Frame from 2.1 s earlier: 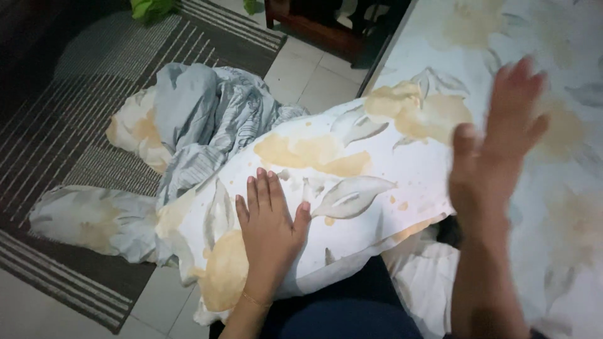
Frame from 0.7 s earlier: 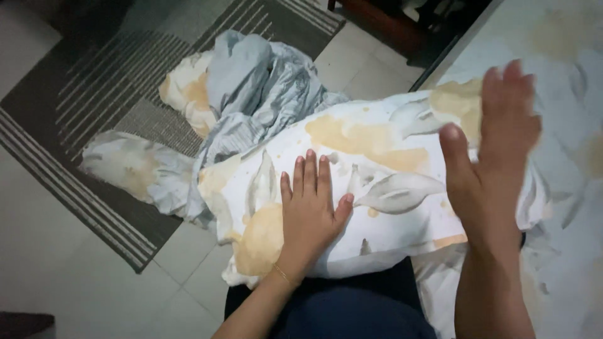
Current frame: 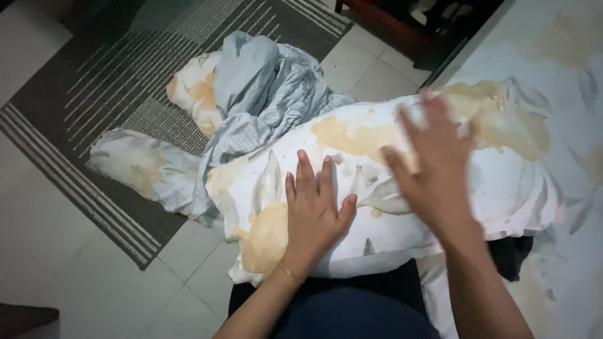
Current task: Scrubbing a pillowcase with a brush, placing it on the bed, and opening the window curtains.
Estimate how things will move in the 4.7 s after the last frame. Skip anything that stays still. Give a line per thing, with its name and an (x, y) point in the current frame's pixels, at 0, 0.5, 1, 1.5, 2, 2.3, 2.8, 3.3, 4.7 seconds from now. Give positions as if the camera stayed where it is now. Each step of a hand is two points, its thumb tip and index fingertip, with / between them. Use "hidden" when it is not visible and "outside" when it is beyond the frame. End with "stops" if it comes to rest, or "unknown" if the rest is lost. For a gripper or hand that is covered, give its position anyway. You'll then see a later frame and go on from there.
white pillow with yellow floral pillowcase: (369, 181) (367, 183) (371, 184) (376, 181) (359, 181) (351, 197) (347, 193) (350, 195) (347, 184)
left hand: (353, 199)/(325, 162) (354, 200)/(327, 162) (356, 201)/(330, 161) (349, 197)/(327, 157) (345, 197)/(321, 159) (352, 181)/(319, 135) (350, 190)/(321, 154) (348, 189)/(320, 153) (347, 183)/(324, 146)
right hand: (383, 159)/(395, 117) (388, 148)/(400, 123) (401, 148)/(423, 122) (450, 144)/(466, 115) (368, 150)/(381, 122) (371, 147)/(388, 117) (380, 152)/(398, 127) (416, 139)/(443, 98) (436, 111)/(471, 58)

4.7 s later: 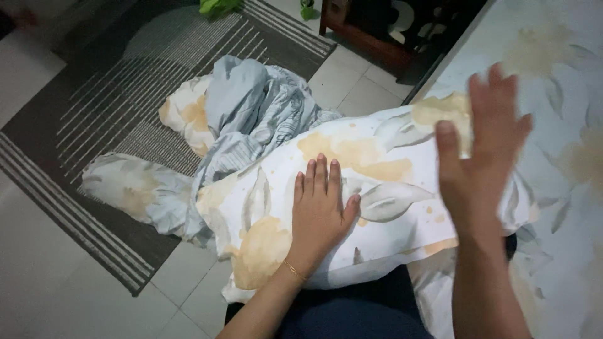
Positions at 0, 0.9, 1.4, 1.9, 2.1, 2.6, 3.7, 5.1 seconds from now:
white pillow with yellow floral pillowcase: (356, 198) (360, 198) (361, 196) (351, 198) (356, 198) (358, 198) (365, 197) (369, 199)
left hand: (356, 196)/(333, 161) (353, 201)/(330, 165) (352, 201)/(331, 164) (353, 203)/(332, 166) (352, 202)/(331, 166) (359, 204)/(340, 166) (330, 196)/(306, 165) (299, 195)/(274, 173)
right hand: (440, 127)/(472, 80) (469, 133)/(494, 105) (502, 92)/(552, 50) (414, 128)/(423, 116) (424, 122)/(447, 96) (389, 174)/(401, 148) (375, 180)/(382, 152) (388, 172)/(407, 144)

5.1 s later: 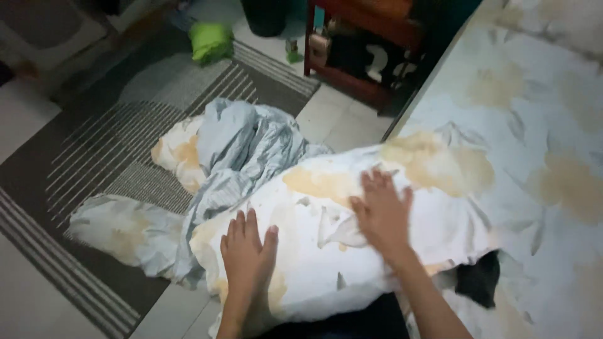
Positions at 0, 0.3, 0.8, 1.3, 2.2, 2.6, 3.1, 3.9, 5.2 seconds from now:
white pillow with yellow floral pillowcase: (341, 228) (347, 232) (346, 240) (345, 236) (354, 225) (353, 227) (346, 227) stops
left hand: (274, 230)/(250, 211) (275, 232)/(252, 212) (280, 235)/(258, 213) (279, 233)/(259, 209) (271, 236)/(250, 218) (275, 239)/(251, 218) (265, 238)/(243, 219) (264, 239)/(243, 219) (261, 232)/(241, 212)
right hand: (356, 200)/(369, 173) (375, 194)/(403, 158) (409, 205)/(422, 187) (459, 207)/(525, 161) (434, 175)/(477, 112) (342, 212)/(347, 185) (312, 215)/(319, 179) (409, 176)/(444, 132) (404, 179)/(418, 164)

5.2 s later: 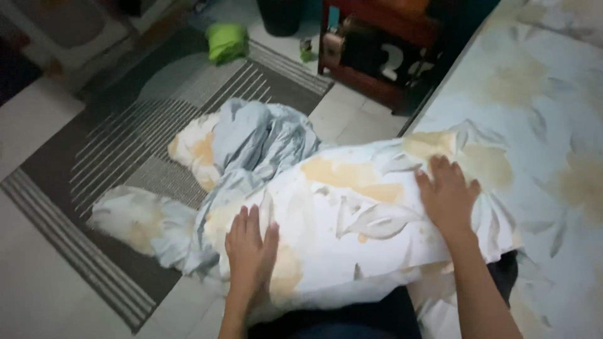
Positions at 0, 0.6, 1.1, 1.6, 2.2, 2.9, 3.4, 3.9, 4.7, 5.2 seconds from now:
white pillow with yellow floral pillowcase: (358, 221) (367, 216) (372, 232) (400, 255) (433, 255) (550, 223) outside outside outside outside
left hand: (274, 227)/(253, 206) (247, 208)/(233, 205) (244, 232)/(260, 232) unknown
right hand: (420, 176)/(434, 160) (472, 175)/(476, 187) (467, 175)/(458, 196) (526, 225)/(514, 245) outside/(587, 296) outside outside outside outside outside

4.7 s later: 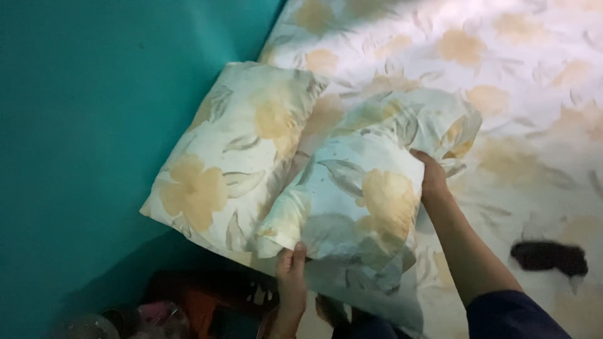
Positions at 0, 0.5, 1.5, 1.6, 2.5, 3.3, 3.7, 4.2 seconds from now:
white pillow with yellow floral pillowcase: (367, 179) (385, 83) (289, 21) stops
left hand: (297, 244)/(307, 255) (262, 166)/(254, 162) (256, 46)/(240, 35) (269, 48)/(264, 31) (303, 159)/(299, 147) (440, 244)/(439, 218) (510, 306)/(510, 268) outside
right hand: (414, 153)/(406, 152) (422, 39)/(417, 38) (307, 34)/(314, 28) (307, 66)/(313, 55) (380, 144)/(389, 140) (485, 297)/(519, 290) outside outside

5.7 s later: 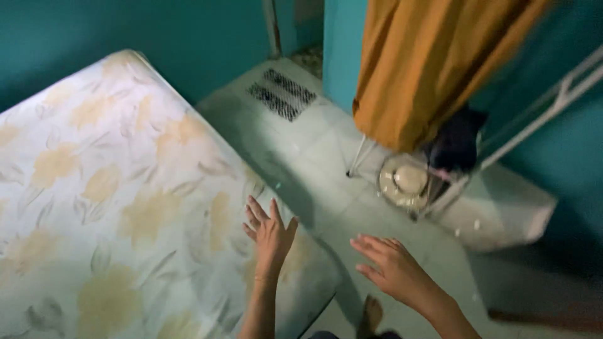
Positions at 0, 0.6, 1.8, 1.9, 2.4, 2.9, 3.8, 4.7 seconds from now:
left hand: (296, 216)/(271, 195) (279, 182)/(249, 183) (174, 67)/(149, 71) (165, 66)/(140, 71) (95, 40)/(68, 45) outside outside outside
right hand: (356, 267)/(349, 240) (341, 166)/(320, 156) (182, 27)/(164, 23) (168, 24)/(151, 20) (97, 1)/outside outside outside outside

